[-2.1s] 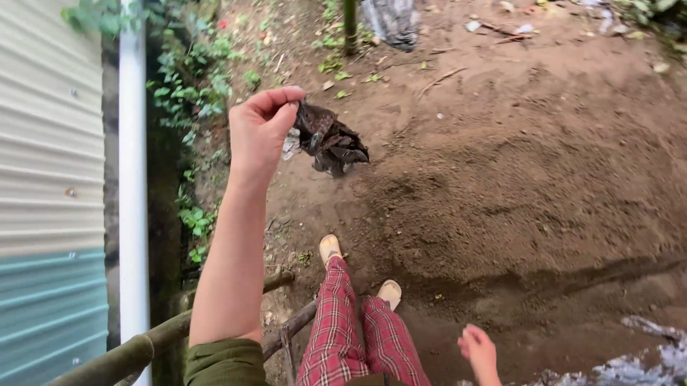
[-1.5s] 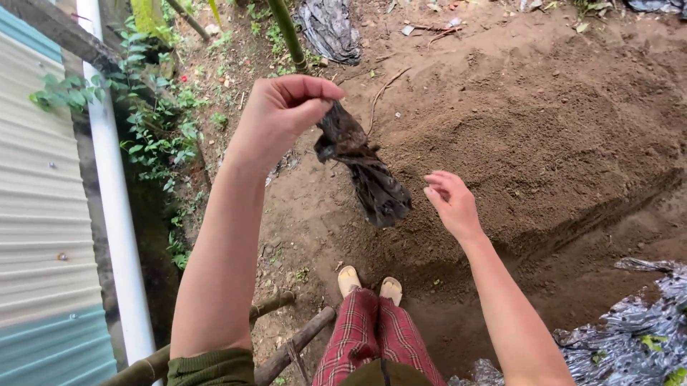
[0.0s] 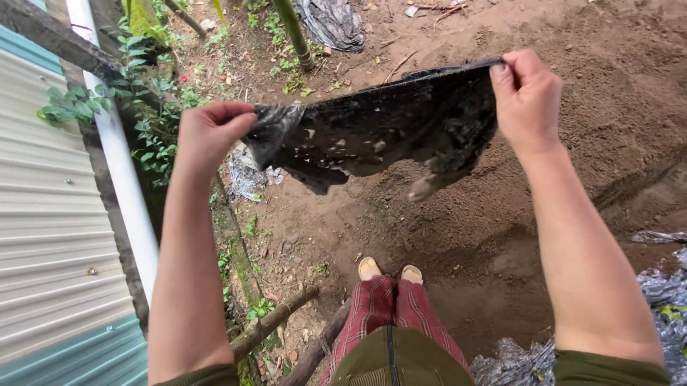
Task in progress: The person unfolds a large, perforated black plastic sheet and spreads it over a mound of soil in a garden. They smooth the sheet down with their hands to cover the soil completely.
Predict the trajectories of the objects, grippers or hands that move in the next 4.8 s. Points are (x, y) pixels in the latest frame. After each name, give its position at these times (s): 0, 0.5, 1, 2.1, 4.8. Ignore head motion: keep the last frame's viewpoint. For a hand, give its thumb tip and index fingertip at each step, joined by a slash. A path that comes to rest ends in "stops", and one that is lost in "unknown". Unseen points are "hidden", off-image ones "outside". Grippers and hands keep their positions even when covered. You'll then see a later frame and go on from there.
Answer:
perforated black and silver plastic sheet: (376, 123) (448, 103) (485, 154) (379, 119) (365, 146)
left hand: (255, 123)/(259, 113) (371, 124)/(329, 90) (363, 75)/(364, 70) (388, 54)/(411, 57) (167, 35)/(174, 31)
right hand: (498, 64)/(499, 78) (562, 27)/(568, 51) (631, 119)/(631, 143) (397, 195)/(411, 169) (607, 136)/(609, 140)

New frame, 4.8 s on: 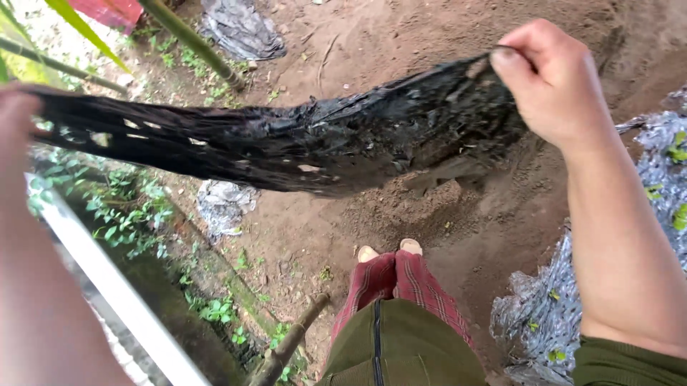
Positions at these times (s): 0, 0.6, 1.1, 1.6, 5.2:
perforated black and silver plastic sheet: (290, 145) (388, 103) (377, 66) (415, 49) (429, 119)
left hand: (54, 106)/(61, 100) (272, 146)/(268, 132) (366, 155)/(392, 145) (408, 145)/(405, 152) (147, 154)/(148, 153)

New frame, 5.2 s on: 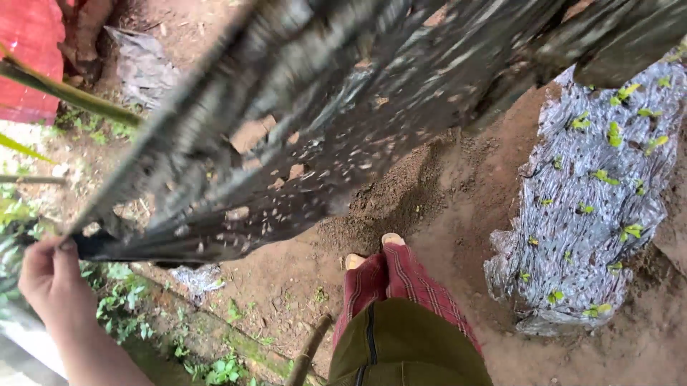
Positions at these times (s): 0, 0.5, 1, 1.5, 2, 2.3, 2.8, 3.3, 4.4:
perforated black and silver plastic sheet: (343, 123) (373, 137) (411, 154) (509, 103) (557, 78) (563, 45) (539, 11) outside (523, 29)

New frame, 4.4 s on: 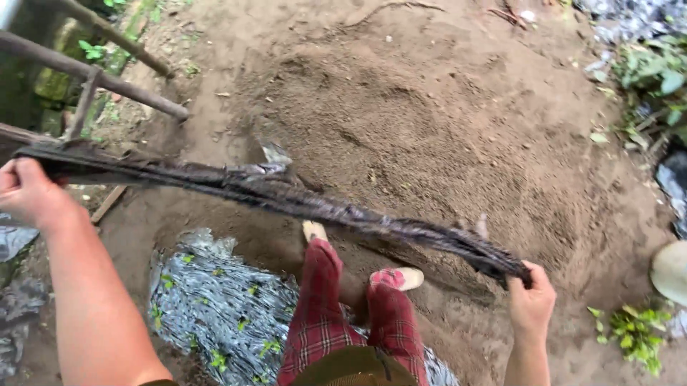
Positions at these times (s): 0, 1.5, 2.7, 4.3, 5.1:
perforated black and silver plastic sheet: (284, 198) (353, 116) (380, 132) (422, 160) (425, 157)
left hand: (30, 163)/(32, 168) (274, 262)/(272, 254) (310, 272)/(305, 265) (433, 268)/(420, 262) (426, 182)/(433, 186)
right hand: (510, 271)/(515, 264) (485, 197)/(486, 210) (440, 237)/(435, 244) (537, 234)/(531, 232) unknown

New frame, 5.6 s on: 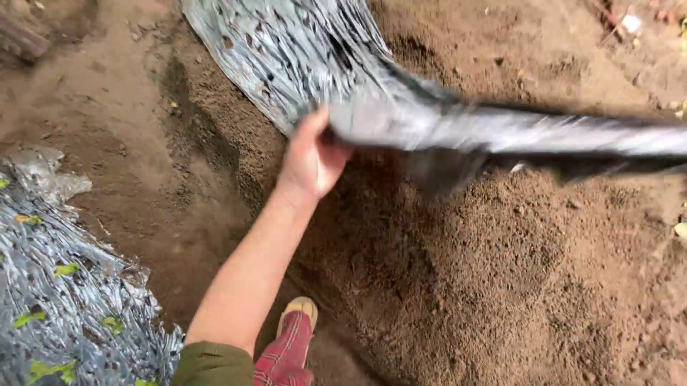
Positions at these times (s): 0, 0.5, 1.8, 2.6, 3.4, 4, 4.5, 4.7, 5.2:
perforated black and silver plastic sheet: (370, 96) (425, 136) (426, 196) (455, 215) (465, 255) (473, 256) (471, 249) (481, 257) (496, 268)
left hand: (330, 104)/(343, 93) (383, 267)/(387, 252) (424, 329)/(420, 326) (397, 323)/(406, 310) (396, 344)/(394, 339) (400, 347)/(397, 350) (407, 381)/(428, 362) outside outside

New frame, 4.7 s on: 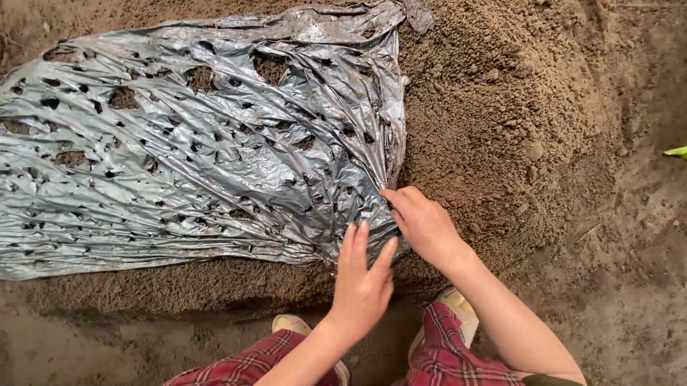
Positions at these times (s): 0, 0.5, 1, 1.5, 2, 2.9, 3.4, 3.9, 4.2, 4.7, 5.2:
perforated black and silver plastic sheet: (209, 150) (209, 146) (210, 145) (210, 143) (212, 143) (211, 143) (213, 142) (215, 141) (216, 140) (223, 141) (223, 142)
left hand: (380, 267)/(392, 241) (392, 201)/(401, 176) (416, 177)/(455, 169) (380, 189)/(407, 170) (405, 214)/(448, 207) (387, 213)/(395, 211) (399, 217)/(421, 216) (400, 219)/(423, 219) (397, 216)/(418, 215) (393, 242)/(399, 219) (397, 244)/(403, 225)
right hand: (394, 215)/(383, 191) (387, 217)/(386, 218) (389, 232)/(383, 214) (395, 235)/(384, 211) (384, 228)/(376, 209) (393, 224)/(384, 201) (385, 221)/(380, 199) (392, 225)/(383, 201) (387, 221)/(379, 200) (403, 206)/(394, 191) (404, 205)/(396, 196)

